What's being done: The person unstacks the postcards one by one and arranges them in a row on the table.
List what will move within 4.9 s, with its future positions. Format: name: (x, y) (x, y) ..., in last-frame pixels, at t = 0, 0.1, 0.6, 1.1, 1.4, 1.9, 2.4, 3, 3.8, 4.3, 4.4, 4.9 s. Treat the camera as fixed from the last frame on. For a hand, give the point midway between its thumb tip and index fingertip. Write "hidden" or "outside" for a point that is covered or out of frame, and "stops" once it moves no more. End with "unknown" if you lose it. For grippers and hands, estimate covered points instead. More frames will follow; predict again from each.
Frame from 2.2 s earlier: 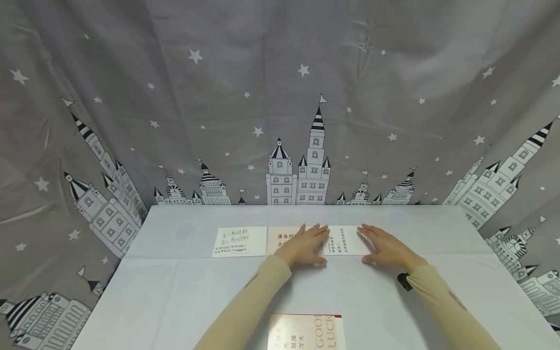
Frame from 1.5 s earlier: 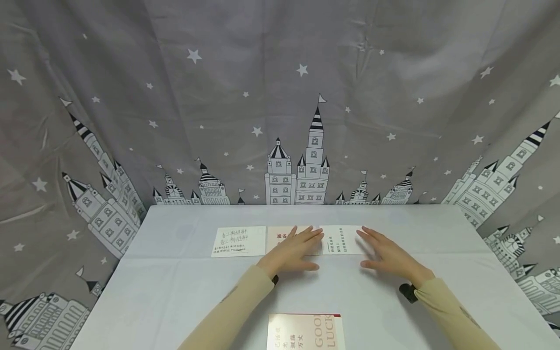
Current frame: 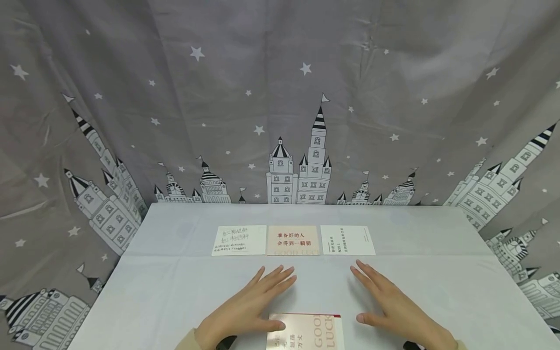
pink GOOD LUCK postcard with vertical red text: (305, 333) (305, 333) (305, 333) (305, 333) (305, 333) (306, 335) (307, 337) (300, 335) (272, 323) (253, 313) (248, 310) (230, 300)
left hand: (281, 300) (279, 308) (272, 335) (275, 340) (274, 339) (278, 341) (280, 343) (272, 341) (243, 324) (221, 312) (217, 310) (199, 302)
right hand: (342, 290) (342, 293) (339, 315) (323, 336) (313, 341) (309, 342) (310, 345) (305, 346) (282, 326) (266, 316) (262, 314) (243, 303)

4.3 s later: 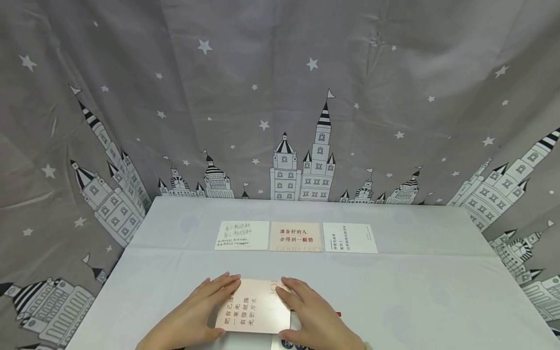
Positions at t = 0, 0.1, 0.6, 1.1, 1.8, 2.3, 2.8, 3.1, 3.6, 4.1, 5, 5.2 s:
pink GOOD LUCK postcard with vertical red text: (255, 306) (250, 304) (233, 293) (221, 289) (211, 285) (207, 284) (205, 282) stops
left hand: (223, 305) (219, 303) (201, 294) (192, 289) (180, 287) (176, 286) (175, 284) (175, 284) (175, 284) (186, 278) (226, 293) (235, 297)
right hand: (267, 310) (263, 308) (245, 296) (233, 290) (220, 287) unknown

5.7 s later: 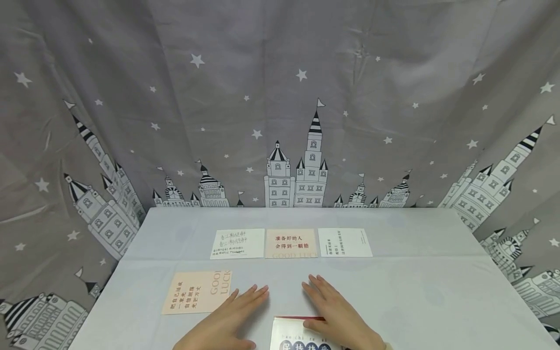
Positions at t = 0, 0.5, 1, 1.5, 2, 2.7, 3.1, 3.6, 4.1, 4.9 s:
white postcard with four blue circles: (304, 336) (304, 336) (304, 336) (304, 336) (304, 335) (304, 339) (303, 338) (295, 332) (287, 323) (276, 305)
left hand: (251, 318) (277, 335) (282, 341) (281, 346) (281, 347) outside (281, 346) (271, 337) (262, 326) (247, 308)
right hand: (293, 302) (309, 311) (314, 324) (306, 343) outside outside outside (299, 337) (292, 323) (283, 306)

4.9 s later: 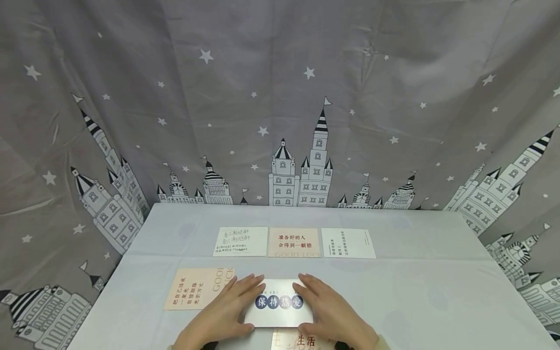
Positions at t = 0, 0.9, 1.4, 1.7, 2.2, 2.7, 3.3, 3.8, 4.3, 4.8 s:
white postcard with four blue circles: (279, 302) (271, 291) (269, 285) stops
left hand: (249, 305) (243, 293) (242, 288) unknown
right hand: (285, 304) (278, 291) (274, 285) (274, 284) unknown

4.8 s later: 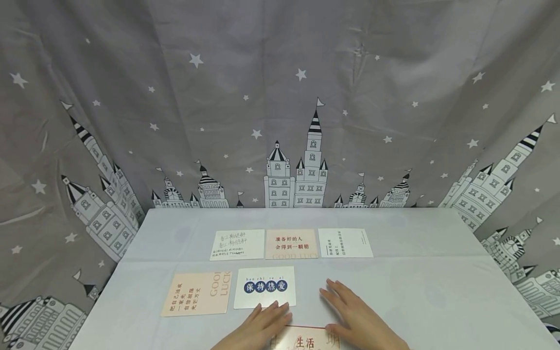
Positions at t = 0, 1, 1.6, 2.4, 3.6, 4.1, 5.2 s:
pink postcard with four large red characters: (305, 341) (305, 341) (305, 343) (307, 343) (322, 326) (328, 313) (334, 287)
left hand: (280, 336) outside outside outside (297, 328) (301, 313) (309, 288)
right hand: (313, 307) outside outside outside (321, 331) (332, 316) (338, 288)

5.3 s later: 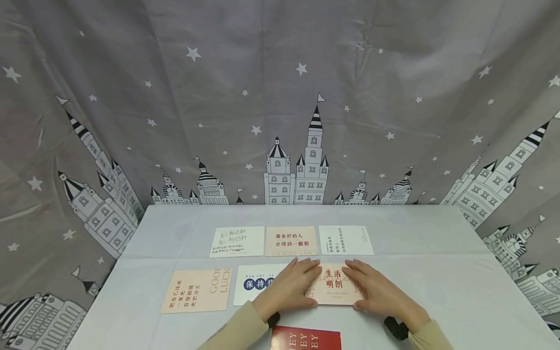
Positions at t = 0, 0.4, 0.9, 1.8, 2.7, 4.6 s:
left hand: (308, 284) (307, 281) (306, 281) (303, 282) (283, 308) outside
right hand: (338, 285) (335, 283) (334, 282) (332, 284) (326, 303) unknown

